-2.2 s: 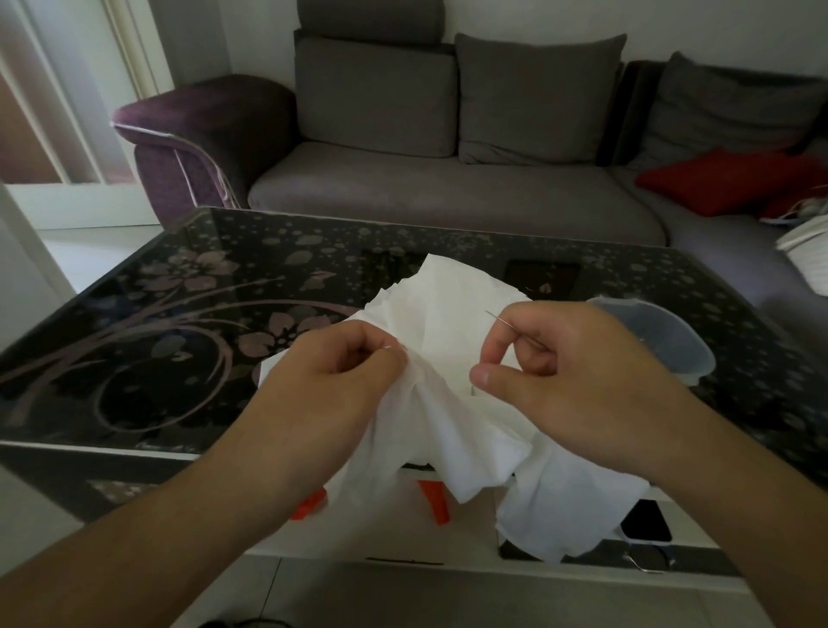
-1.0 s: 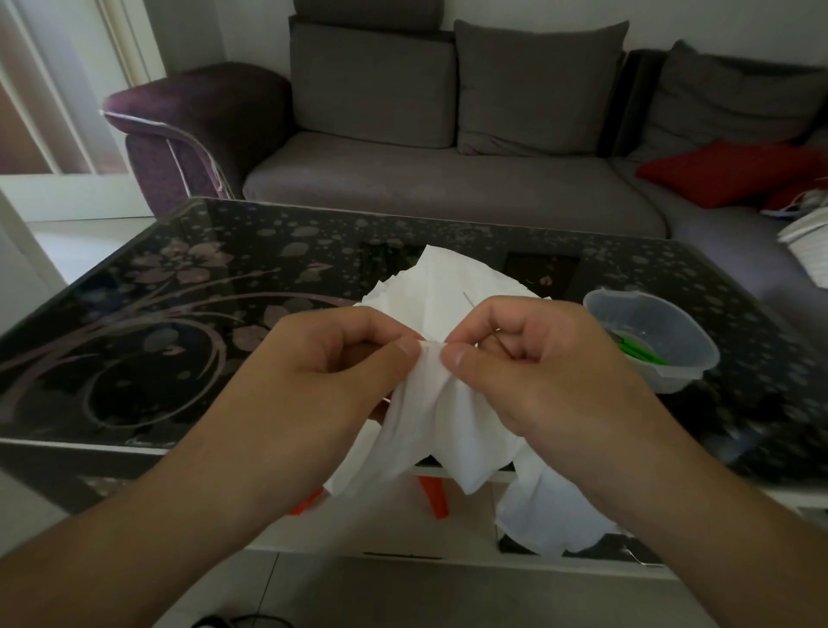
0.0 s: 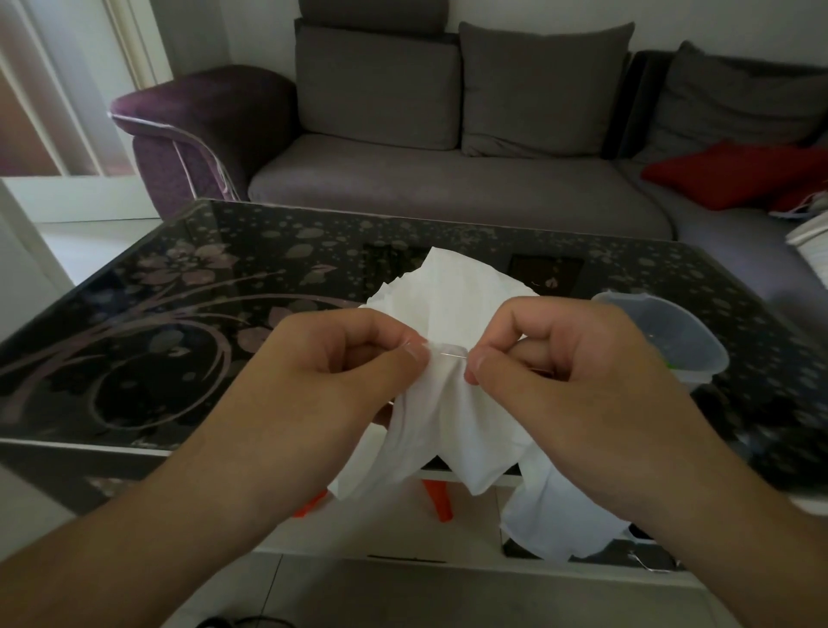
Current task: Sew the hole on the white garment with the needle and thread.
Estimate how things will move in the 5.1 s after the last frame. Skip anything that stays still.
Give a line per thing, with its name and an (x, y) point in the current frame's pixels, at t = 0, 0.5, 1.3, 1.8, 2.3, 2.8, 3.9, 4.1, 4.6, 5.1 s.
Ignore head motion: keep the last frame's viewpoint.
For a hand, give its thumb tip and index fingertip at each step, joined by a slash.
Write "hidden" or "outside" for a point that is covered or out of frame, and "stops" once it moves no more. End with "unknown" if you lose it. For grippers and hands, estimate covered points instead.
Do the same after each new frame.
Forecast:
white garment: (455, 404) (456, 405) (454, 409) (446, 410) (442, 405) (443, 405) (467, 401) (473, 407) (434, 389) (463, 403)
sewing needle with white thread: (468, 359) (469, 360) (464, 365) (452, 359) (439, 345) (437, 335) (433, 332) (430, 337) (411, 323) (417, 324)
left hand: (419, 349)/(440, 363) (422, 350)/(440, 362) (441, 362)/(440, 359) (443, 366)/(445, 363) (425, 345)/(448, 341) (430, 352)/(453, 345) (423, 350)/(447, 343) (423, 347)/(443, 342) (401, 325)/(424, 328) (407, 334)/(427, 332)
right hand: (468, 351)/(471, 383) (468, 352)/(475, 388) (466, 355)/(473, 388) (444, 352)/(452, 385) (452, 368)/(457, 382) (445, 359)/(448, 383) (486, 314)/(458, 314) (467, 362)/(467, 341) (444, 450)/(455, 473) (504, 320)/(474, 328)

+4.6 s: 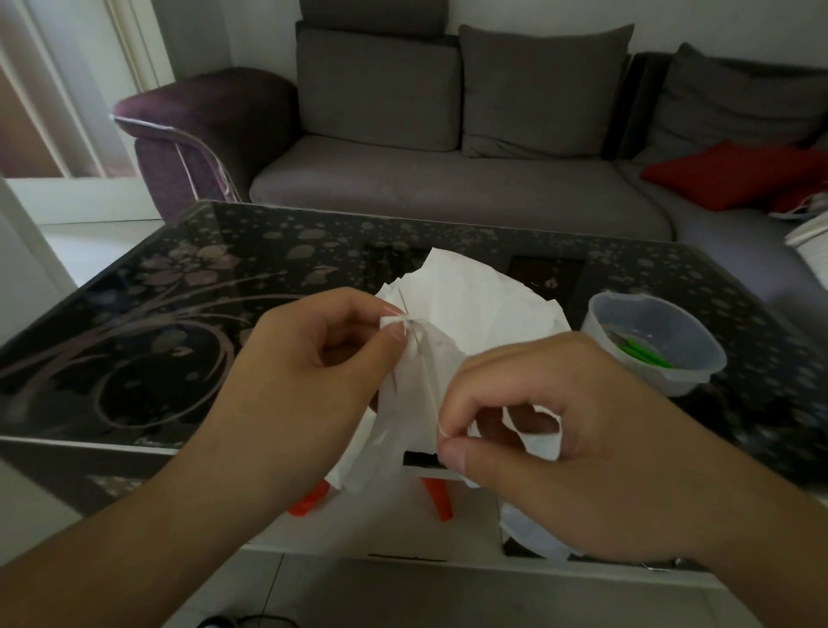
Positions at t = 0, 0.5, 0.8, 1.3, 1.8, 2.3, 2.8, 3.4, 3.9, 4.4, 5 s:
white garment: (433, 388) (462, 402) (464, 404) (469, 407) (468, 408) (463, 410) (457, 417) (454, 419) (453, 424) (450, 418) (439, 416)
sewing needle with white thread: (410, 324) (416, 325) (433, 336) (470, 319) (468, 313) (460, 357) (474, 347) (467, 356) (465, 360) (462, 372) (465, 400)
left hand: (401, 326)/(423, 329) (406, 334)/(426, 332) (429, 349)/(452, 356) (432, 360)/(455, 370) (432, 364)/(451, 375) (420, 356)/(442, 361) (416, 347)/(438, 350) (416, 350)/(438, 355) (414, 349)/(436, 351) (406, 343)/(425, 343) (405, 336)/(423, 338)
right hand: (443, 448)/(454, 470) (501, 321)/(472, 329) (432, 321)/(412, 321) (471, 309)/(456, 303) (487, 295)/(477, 283) (457, 365)/(445, 354) (459, 360)/(458, 373) (460, 364)/(456, 370) (452, 373)/(449, 385) (456, 396)/(456, 406) (453, 399)/(447, 417)

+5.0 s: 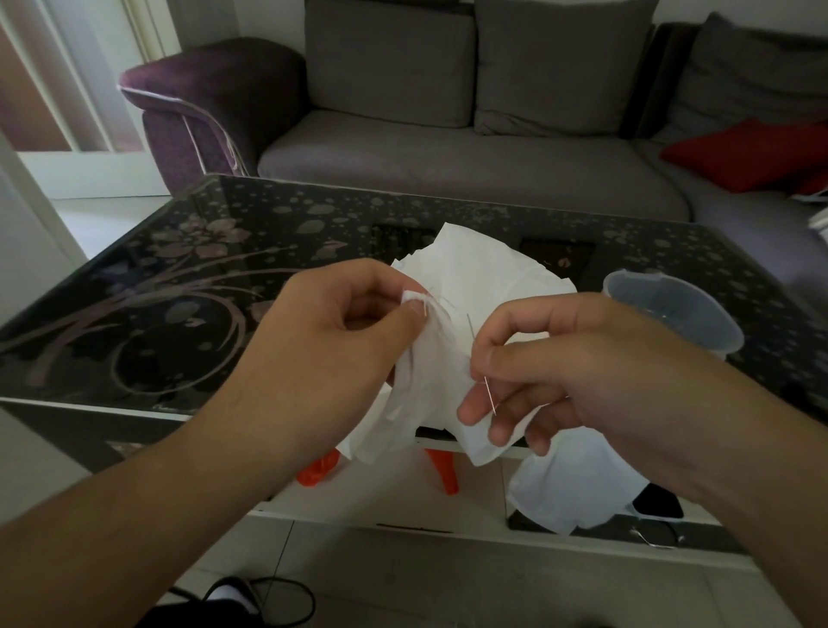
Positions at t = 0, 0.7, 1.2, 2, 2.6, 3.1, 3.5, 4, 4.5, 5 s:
white garment: (455, 382) (471, 384) (465, 373) (470, 374) (482, 377) (478, 378) (483, 386) (497, 382) (487, 377) (476, 375)
sewing needle with white thread: (483, 366) (496, 372) (535, 333) (587, 280) (499, 433) (494, 428) (572, 258) (610, 241) (506, 290) (494, 286)
left hand: (423, 301)/(441, 303) (413, 295)/(428, 298) (394, 287)/(410, 287) (397, 298)/(418, 308) (428, 299)/(448, 306) (420, 298)/(439, 301) (410, 307)/(426, 310) (424, 304)/(438, 305) (418, 297)/(441, 304) (405, 290)/(427, 296)
right hand: (470, 365)/(464, 382) (524, 409)/(477, 336) unknown

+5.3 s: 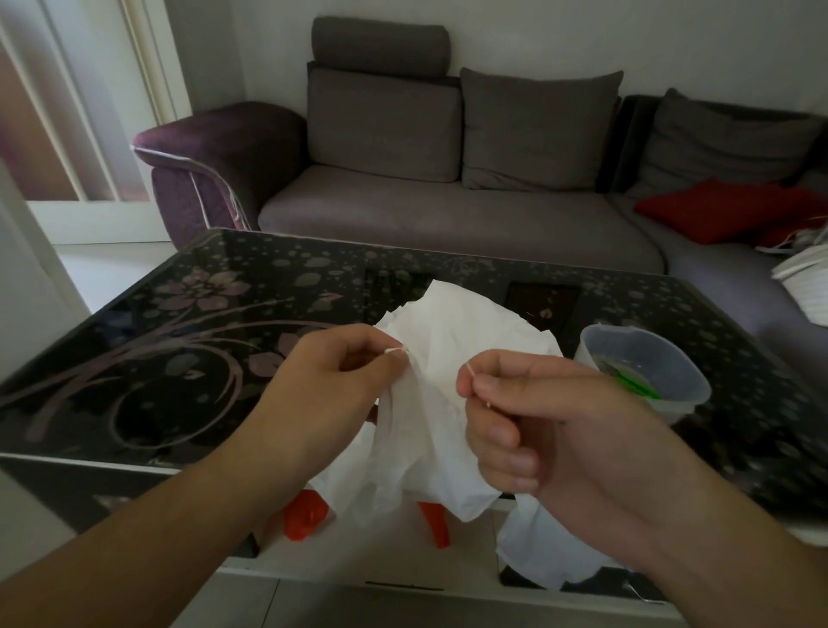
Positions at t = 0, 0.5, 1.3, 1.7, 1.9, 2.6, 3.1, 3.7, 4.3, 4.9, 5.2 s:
white garment: (448, 427) (432, 429) (434, 422) (454, 425) (454, 424) (450, 429) (441, 432) (430, 438) (431, 441) (442, 434) (432, 428)
sewing needle with white thread: (479, 386) (478, 368) (448, 375) (477, 373) (484, 354) (456, 387) (450, 390) (447, 390) (436, 394) (446, 382) (443, 374)
left hand: (399, 346)/(418, 356) (404, 344)/(425, 363) (412, 362)/(433, 379) (412, 362)/(430, 383) (416, 365)/(434, 386) (418, 372)/(441, 388) (428, 381)/(442, 395) (427, 388)/(447, 394) (429, 401)/(447, 398) (438, 399)/(458, 401) (444, 381)/(463, 396)
right hand: (466, 400)/(452, 409) (428, 382)/(431, 377) (464, 393)/(450, 429) (486, 378)/(470, 420) (494, 361)/(476, 399) (462, 384)/(499, 439) (457, 390)/(497, 448) (441, 407)/(444, 434) (425, 396)/(426, 431) (444, 391)/(450, 430) (433, 396)/(441, 426)

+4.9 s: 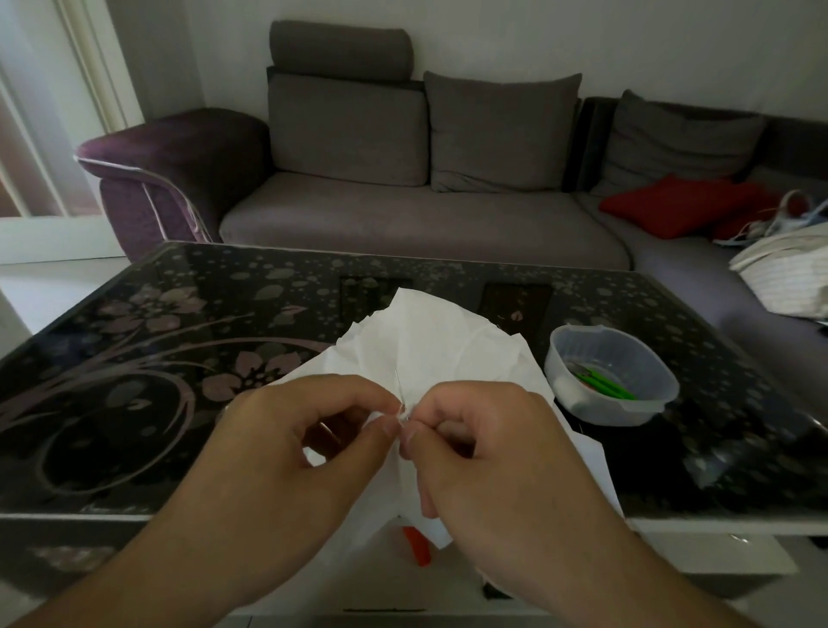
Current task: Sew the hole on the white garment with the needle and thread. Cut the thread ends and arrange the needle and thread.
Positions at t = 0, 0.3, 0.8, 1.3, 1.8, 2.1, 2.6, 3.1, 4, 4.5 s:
white garment: (401, 466) (389, 460) (402, 462) (429, 461) (436, 467) (430, 463) (424, 463) (426, 467) (425, 463) (432, 465)
sewing needle with white thread: (402, 408) (398, 399) (382, 389) (401, 453) (421, 454) (395, 447) (397, 445) (406, 433) (405, 405) (423, 425)
left hand: (393, 428)/(416, 428) (401, 406)/(422, 421) (382, 397)/(401, 423) (411, 431)/(403, 483) (420, 461)/(420, 497) (398, 432)/(403, 477) (397, 428)/(405, 473) (420, 424)/(414, 469) (394, 422)/(404, 461) (411, 439)/(409, 493)
right hand: (403, 416)/(410, 459) (389, 423)/(400, 456) (429, 466)/(395, 459) (428, 406)/(404, 400) (424, 396)/(402, 380) (459, 406)/(411, 372) (421, 407)/(418, 382) (399, 401)/(402, 412) (451, 424)/(418, 364) (430, 404)/(434, 368)

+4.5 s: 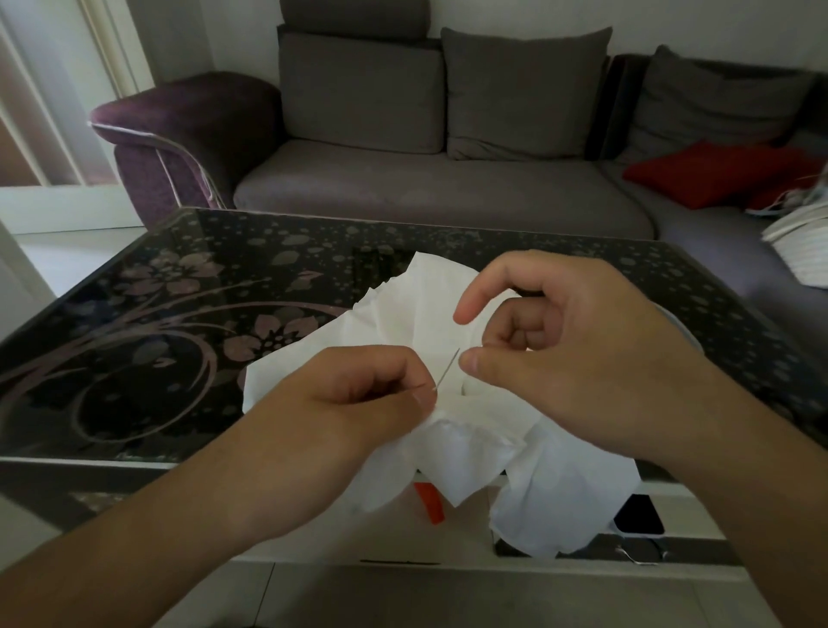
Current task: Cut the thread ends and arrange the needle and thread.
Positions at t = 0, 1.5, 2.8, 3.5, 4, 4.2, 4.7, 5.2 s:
sewing needle with white thread: (444, 375) (441, 387) (430, 367) (428, 366) (432, 348) (424, 352) (433, 359) (431, 353)
left hand: (431, 390)/(429, 441) (414, 398)/(410, 442) (412, 367)/(417, 404) (407, 358)/(415, 397) (400, 369)/(413, 395) (404, 353)/(419, 386) (405, 371)/(408, 399) (407, 360)/(425, 380)
right hand: (451, 355)/(456, 318) (459, 361)/(453, 376) (460, 363)/(450, 379) (455, 364)/(444, 379) (454, 381)/(437, 393) (451, 370)/(439, 382) (460, 375)/(442, 383) (448, 347)/(428, 349)

